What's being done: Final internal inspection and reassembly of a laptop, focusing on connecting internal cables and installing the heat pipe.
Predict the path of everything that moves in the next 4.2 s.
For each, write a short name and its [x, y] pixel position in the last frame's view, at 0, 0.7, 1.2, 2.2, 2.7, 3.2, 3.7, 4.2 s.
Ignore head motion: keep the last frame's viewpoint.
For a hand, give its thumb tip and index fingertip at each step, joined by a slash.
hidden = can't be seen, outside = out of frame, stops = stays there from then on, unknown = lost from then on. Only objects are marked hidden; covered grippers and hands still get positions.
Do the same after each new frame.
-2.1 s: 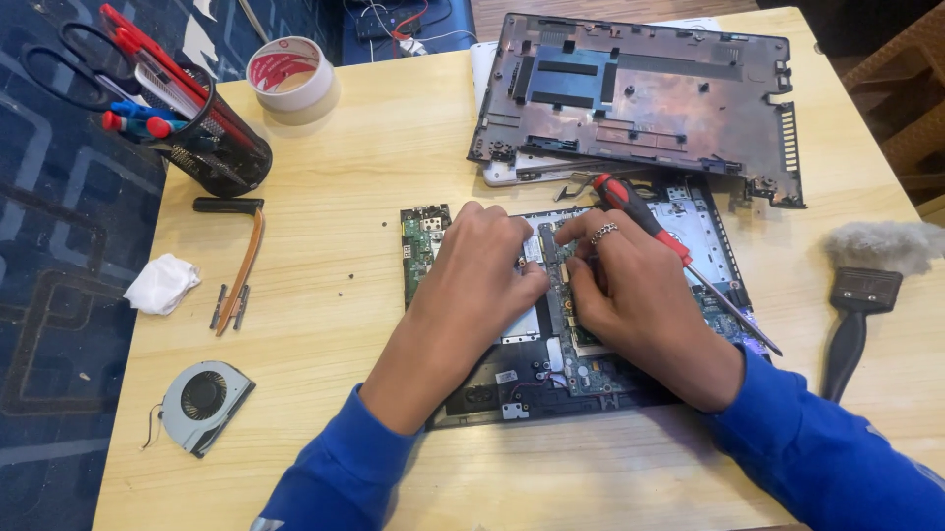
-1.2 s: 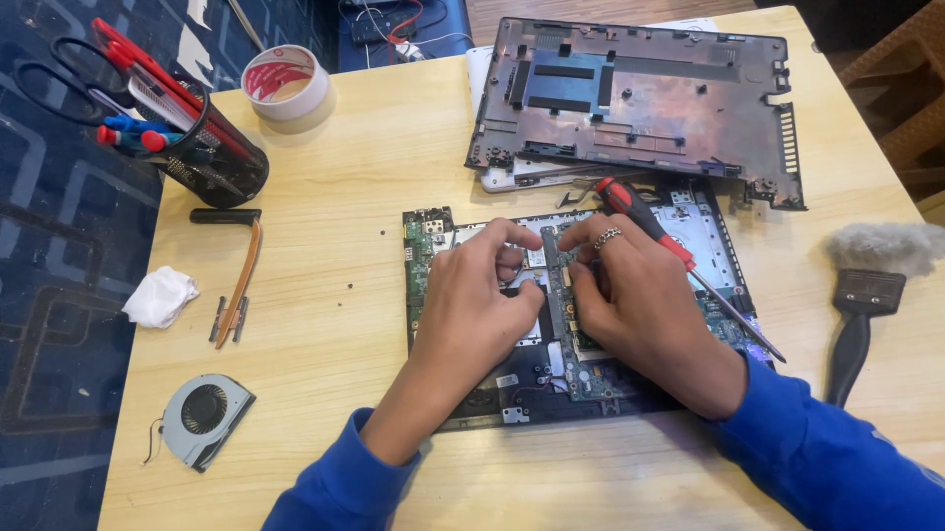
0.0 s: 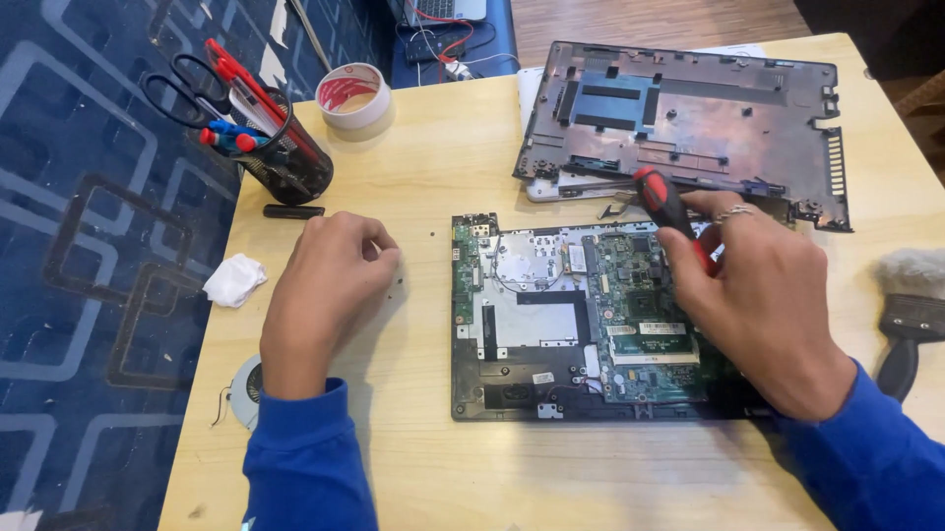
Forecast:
red and black screwdriver: [700, 257] [675, 243] [670, 234] [709, 233] [708, 233] [706, 232] [707, 232] [713, 227]
left hand: [380, 255]/[396, 270] [367, 291]/[371, 312] [518, 235]/[512, 243] [543, 239]/[544, 258] [539, 237]/[538, 254] [542, 237]/[540, 254] [546, 239]/[546, 254] [541, 254]/[530, 250]
right hand: [670, 239]/[691, 203] [689, 211]/[694, 211] [697, 210]/[690, 227] [736, 215]/[759, 202] [735, 215]/[764, 203] [733, 215]/[764, 205] [732, 216]/[765, 205] [741, 205]/[772, 200]

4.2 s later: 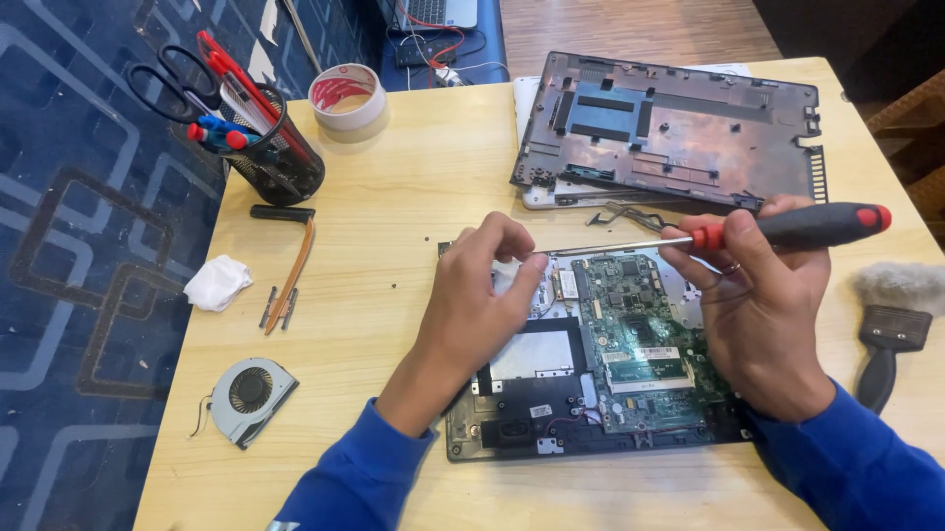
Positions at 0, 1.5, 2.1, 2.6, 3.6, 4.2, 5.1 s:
red and black screwdriver: [709, 237] [684, 248] [668, 232] [604, 191] [584, 182] [574, 184] [583, 199]
left hand: [540, 261]/[529, 257] [564, 299]/[551, 281] [568, 301]/[554, 288] [571, 299]/[553, 265] [575, 266]/[576, 252] [571, 263]/[562, 239] [567, 259]/[579, 252]
right hand: [735, 217]/[764, 213] [679, 238]/[730, 212] [630, 230]/[670, 219] [556, 204]/[599, 204] [542, 223]/[559, 204] [541, 236]/[594, 228] [567, 248]/[554, 226]

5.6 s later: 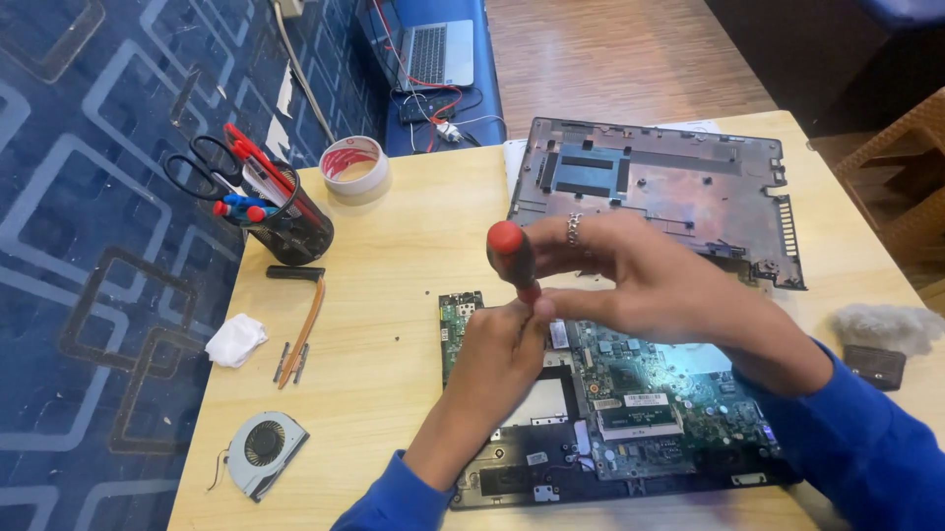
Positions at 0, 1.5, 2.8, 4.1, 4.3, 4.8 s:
red and black screwdriver: [521, 277] [533, 271] hidden [764, 245] [887, 224] [763, 288]
left hand: [549, 303]/[542, 339] [544, 293]/[549, 277] [535, 298]/[546, 307] [456, 269]/[462, 251] [397, 287]/[398, 290] [419, 292]/[420, 295]
right hand: [531, 312]/[492, 257] [471, 205]/[450, 212] [490, 145]/[472, 157] [868, 113]/[774, 135] outside/[835, 197] [881, 218]/[755, 255]

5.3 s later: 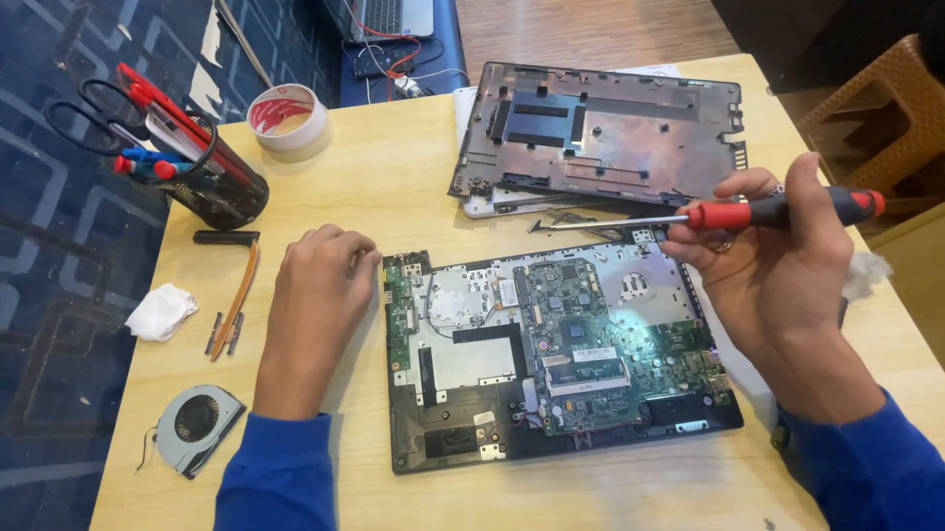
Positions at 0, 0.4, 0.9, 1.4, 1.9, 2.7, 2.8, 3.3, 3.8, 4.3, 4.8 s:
red and black screwdriver: [718, 215] [676, 232] hidden hidden [886, 225] [706, 346] [707, 351] [740, 362] stops
copper heat pipe with black heatsink: [244, 286] [244, 286] [244, 286] [244, 286] [244, 286] [244, 286] [244, 286] [242, 288] [245, 286] [453, 299] [644, 330]
left hand: [374, 257]/[373, 256] [364, 260]/[369, 270] [393, 235]/[389, 250] [528, 299]/[521, 319] [439, 255]/[431, 264] [303, 264]/[297, 275] [311, 261]/[302, 267] [268, 302]/[198, 284] [252, 286]/[230, 313] [427, 323]/[413, 320] [623, 327]/[617, 337]
right hand: [808, 161]/[729, 195] [790, 168]/[730, 199] [707, 227]/[727, 215] [722, 245]/[732, 246] [873, 153]/[818, 199] [689, 300]/[724, 294] [693, 302]/[729, 266] [696, 259]/[747, 284] [682, 248]/[714, 268] [671, 268]/[667, 241] [670, 275]/[665, 225]

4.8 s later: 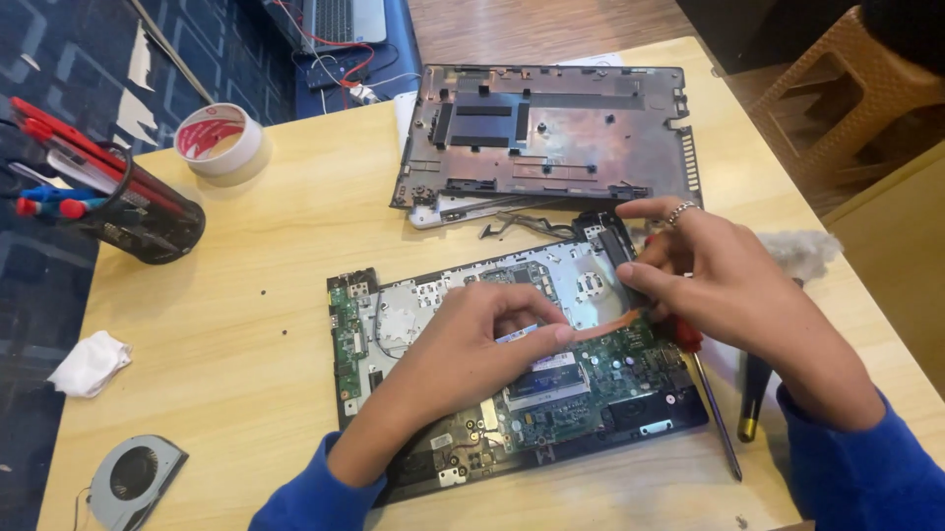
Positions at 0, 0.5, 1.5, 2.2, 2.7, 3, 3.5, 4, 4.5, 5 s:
copper heat pipe with black heatsink: [594, 332] [560, 332] [566, 332] [578, 333] stops
left hand: [571, 330]/[570, 340] [556, 350]/[561, 290] [533, 349]/[526, 322] [535, 352]/[532, 335] [542, 355]/[536, 332] [539, 358]/[538, 326] [536, 353]/[535, 333] [526, 358]/[535, 333] [528, 355]/[535, 339] [534, 356]/[529, 341]
right hand: [622, 270]/[615, 217] [613, 273]/[615, 232] [632, 275]/[633, 223] [641, 273]/[622, 242] [665, 273]/[623, 253] [634, 272]/[620, 241] [639, 278]/[628, 257] [641, 278]/[626, 267] [632, 273]/[625, 260] [659, 256]/[639, 241]

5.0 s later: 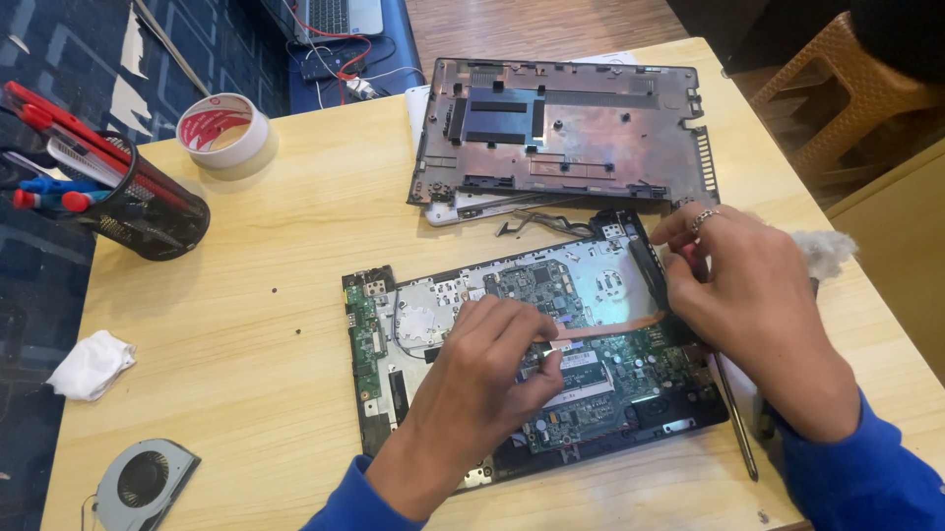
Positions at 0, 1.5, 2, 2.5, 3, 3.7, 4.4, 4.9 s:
copper heat pipe with black heatsink: [598, 330] [591, 321] [589, 318] stops
left hand: [555, 355]/[551, 340] [549, 340]/[549, 330] [540, 339]/[541, 322] [541, 333]/[540, 312] stops
right hand: [677, 256]/[655, 241] [634, 317]/[624, 287] [674, 328]/[659, 328] [663, 339]/[639, 310] [661, 339]/[641, 320] [676, 338]/[663, 329] [657, 335]/[654, 323] [661, 323]/[654, 321]

